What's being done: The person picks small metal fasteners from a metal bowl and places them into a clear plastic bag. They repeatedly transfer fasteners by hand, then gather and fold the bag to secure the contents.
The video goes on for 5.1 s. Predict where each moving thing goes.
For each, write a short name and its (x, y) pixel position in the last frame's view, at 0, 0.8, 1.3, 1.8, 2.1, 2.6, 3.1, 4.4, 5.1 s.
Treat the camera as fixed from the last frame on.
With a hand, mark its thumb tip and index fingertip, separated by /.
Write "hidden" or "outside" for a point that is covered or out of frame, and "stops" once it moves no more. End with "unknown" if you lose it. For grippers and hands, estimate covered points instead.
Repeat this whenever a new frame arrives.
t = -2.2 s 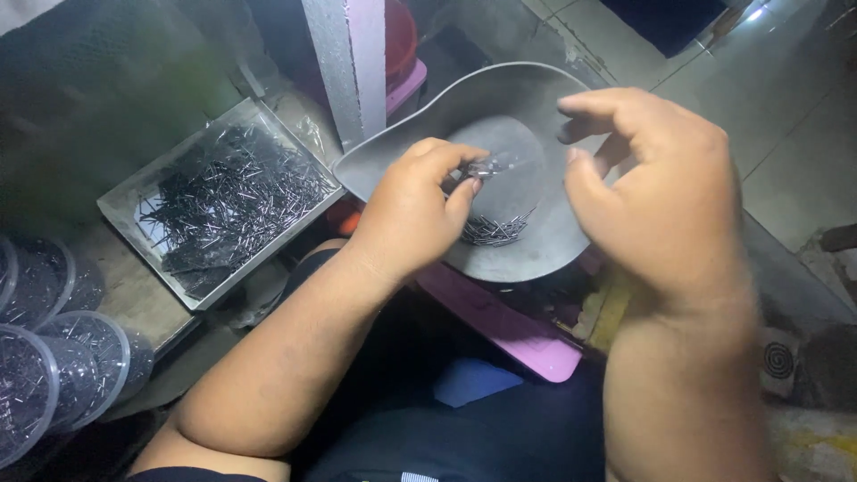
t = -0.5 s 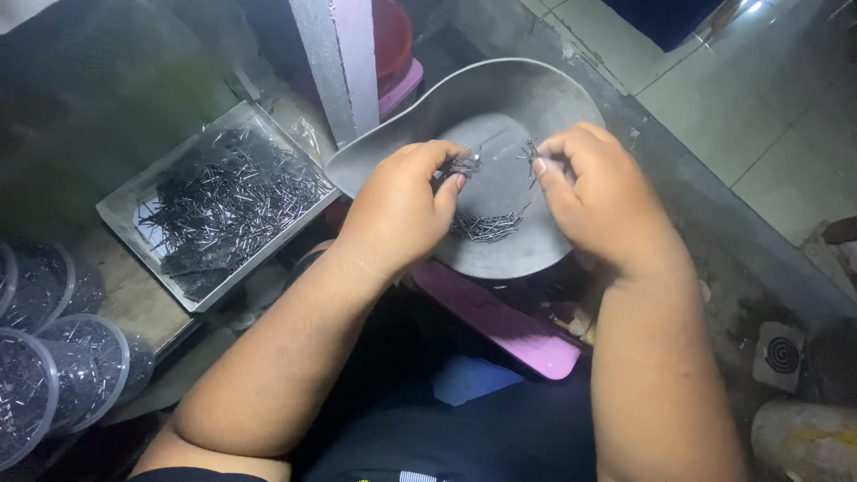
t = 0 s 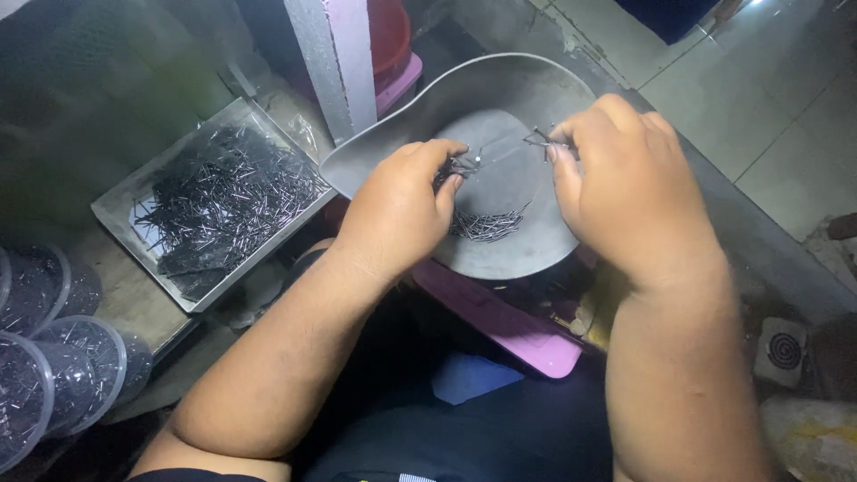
small clear plastic bag of nails: (470, 161) (478, 170) (484, 171) (485, 174) (495, 170) (510, 180) (512, 194) (511, 202) (504, 205)
pinch of small metal nails: (544, 139) (525, 145) hidden hidden hidden hidden hidden hidden hidden
left hand: (453, 182)/(461, 151) (461, 188)/(470, 161) (474, 190)/(484, 167) (477, 191)/(488, 169) (479, 189)/(475, 160) (484, 196)/(490, 175) (491, 202)/(497, 190) (490, 215)/(502, 183) (479, 224)/(490, 196)
right hand: (559, 158)/(559, 141) (552, 142)/(549, 162) (541, 130)/(530, 121) (539, 127)/(535, 116) (519, 183)/(519, 130) (511, 190)/(509, 169) (506, 223)/(526, 195) (491, 228)/(512, 224) (501, 229)/(508, 208)

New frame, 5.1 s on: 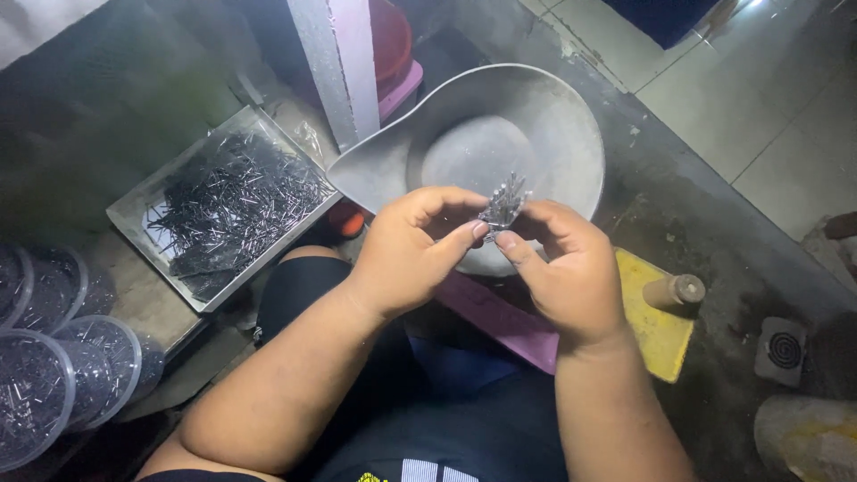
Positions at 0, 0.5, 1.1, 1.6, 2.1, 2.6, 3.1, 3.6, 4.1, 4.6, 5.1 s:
small clear plastic bag of nails: (502, 208) (517, 208) (516, 210) (510, 211) (510, 215) (514, 216) (513, 223) (511, 227) (503, 218) (502, 224) (495, 236)
left hand: (479, 225)/(489, 199) (492, 232)/(497, 218) (490, 233)/(503, 215) (484, 236)/(492, 230) (483, 228)/(485, 225) (486, 222)/(493, 211) (490, 222)/(500, 218) (493, 245)/(498, 217) (491, 234)/(491, 211) (491, 232)/(497, 210) (488, 215)/(504, 222)
right hand: (500, 230)/(506, 210) (508, 233)/(514, 232) (506, 234)/(510, 221) (508, 234)/(520, 210) (515, 236)/(514, 218) (516, 231)/(522, 224) (503, 245)/(524, 214) (528, 226)/(529, 218) (500, 254)/(518, 220) (497, 256)/(520, 229) (488, 267)/(498, 230)

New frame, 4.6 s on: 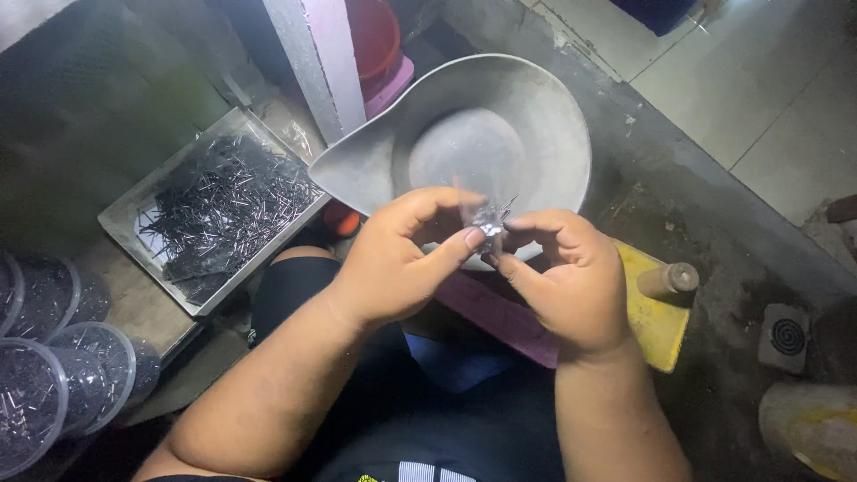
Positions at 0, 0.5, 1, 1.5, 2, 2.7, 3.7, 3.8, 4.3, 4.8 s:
small clear plastic bag of nails: (487, 218) (481, 232) (486, 224) (493, 216) (492, 219) (486, 232) (482, 229) (481, 234) (493, 224) (495, 228)
left hand: (474, 228)/(481, 205) (470, 210)/(488, 217) (479, 240)/(485, 206) (475, 233)/(484, 208) (476, 238)/(486, 211) (479, 243)/(486, 222) (467, 226)/(474, 222) (471, 230)/(475, 223) (475, 230)/(481, 218) (486, 251)/(490, 213)
right hand: (485, 251)/(507, 223) (475, 263)/(484, 225) (487, 247)/(501, 212) (489, 245)/(510, 200) (480, 255)/(497, 203) (483, 245)/(498, 210) (493, 236)/(503, 214) (485, 235)/(491, 224) (503, 224)/(500, 219) (512, 226)/(519, 221)

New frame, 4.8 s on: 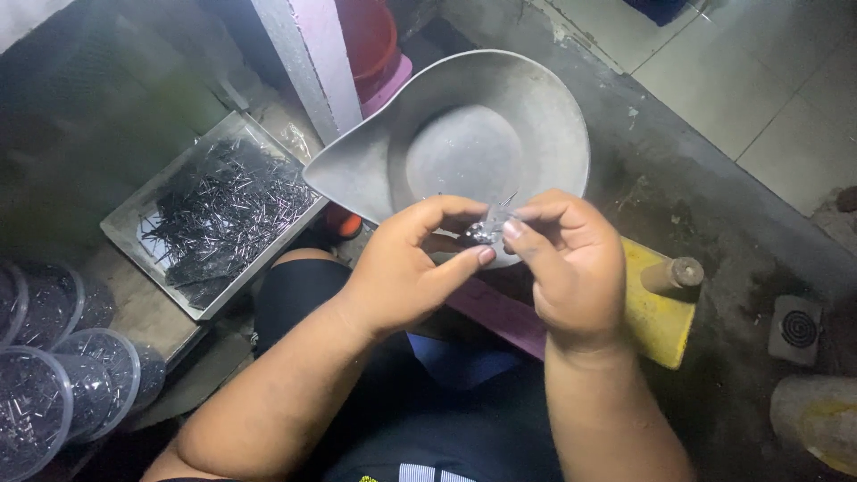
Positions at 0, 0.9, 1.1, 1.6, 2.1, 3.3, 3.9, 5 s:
small clear plastic bag of nails: (491, 228) (484, 234) (482, 222) (474, 225) (482, 227) (492, 227) (490, 232) (498, 241)
left hand: (483, 251)/(486, 212) (487, 260)/(485, 217) (469, 241)/(471, 209) (466, 256)/(466, 225) (469, 246)/(475, 220) (474, 244)/(480, 221) (471, 250)/(474, 224) (496, 256)/(496, 231)
right hand: (509, 225)/(516, 219) (488, 221)/(501, 220) (479, 237)/(497, 182) (472, 260)/(483, 228) (477, 259)/(490, 209) (511, 223)/(515, 218) (509, 228)/(511, 225) (500, 236)/(506, 237)

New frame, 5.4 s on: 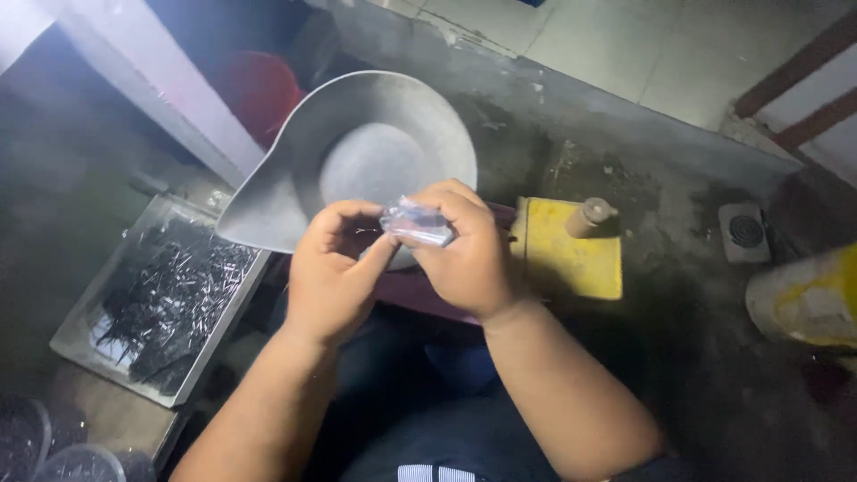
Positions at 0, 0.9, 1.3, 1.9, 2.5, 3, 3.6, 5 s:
small clear plastic bag of nails: (414, 224) (366, 210) (364, 208) (370, 186) (346, 203) (339, 188) (349, 194) (349, 194)
pinch of small metal nails: hidden hidden hidden hidden hidden (406, 208) (401, 225) (399, 166)
left hand: (393, 238)/(376, 212) (357, 222)/(349, 203) (367, 222)/(361, 204) (373, 202)/(369, 178) (372, 212)/(363, 197) (345, 203)/(336, 183) (349, 204)/(346, 181) (326, 212)/(338, 195)
right hand: (392, 227)/(404, 209) (376, 220)/(374, 166) (370, 196)/(373, 190) (389, 173)/(394, 144) (354, 186)/(348, 182) (414, 214)/(409, 200) (405, 236)/(409, 218) (408, 164)/(400, 159)

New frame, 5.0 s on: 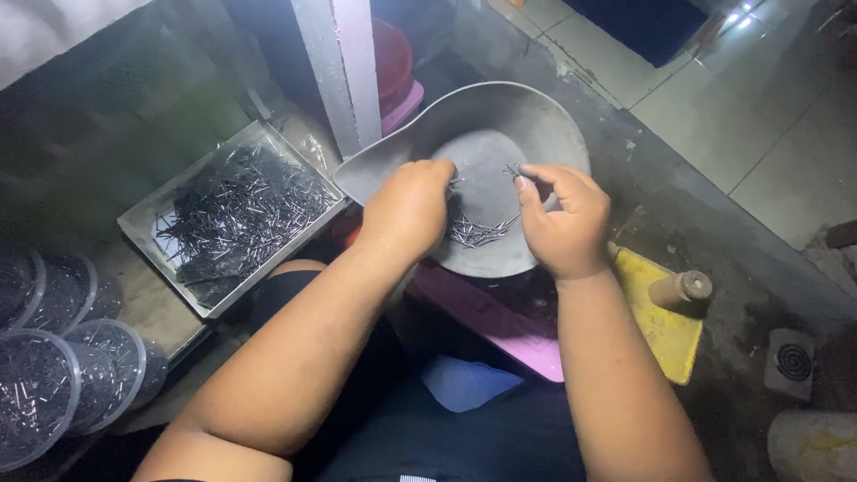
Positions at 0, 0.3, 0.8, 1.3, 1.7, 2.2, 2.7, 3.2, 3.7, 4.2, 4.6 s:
left hand: (429, 192)/(444, 181) (431, 194)/(443, 188) (431, 191)/(444, 184) (431, 192)/(444, 186) (432, 194)/(444, 187) (428, 195)/(445, 184) (432, 197)/(451, 191) (443, 203)/(454, 184) (447, 194)/(445, 166) stops
right hand: (526, 176)/(520, 168) (527, 173)/(522, 166) (516, 177)/(511, 168) (523, 178)/(517, 168) (512, 181)/(498, 177) (513, 181)/(503, 176) (512, 176)/(505, 162) (529, 174)/(525, 147) (465, 249)/(490, 235) (474, 245)/(490, 240) (479, 242)/(495, 242)

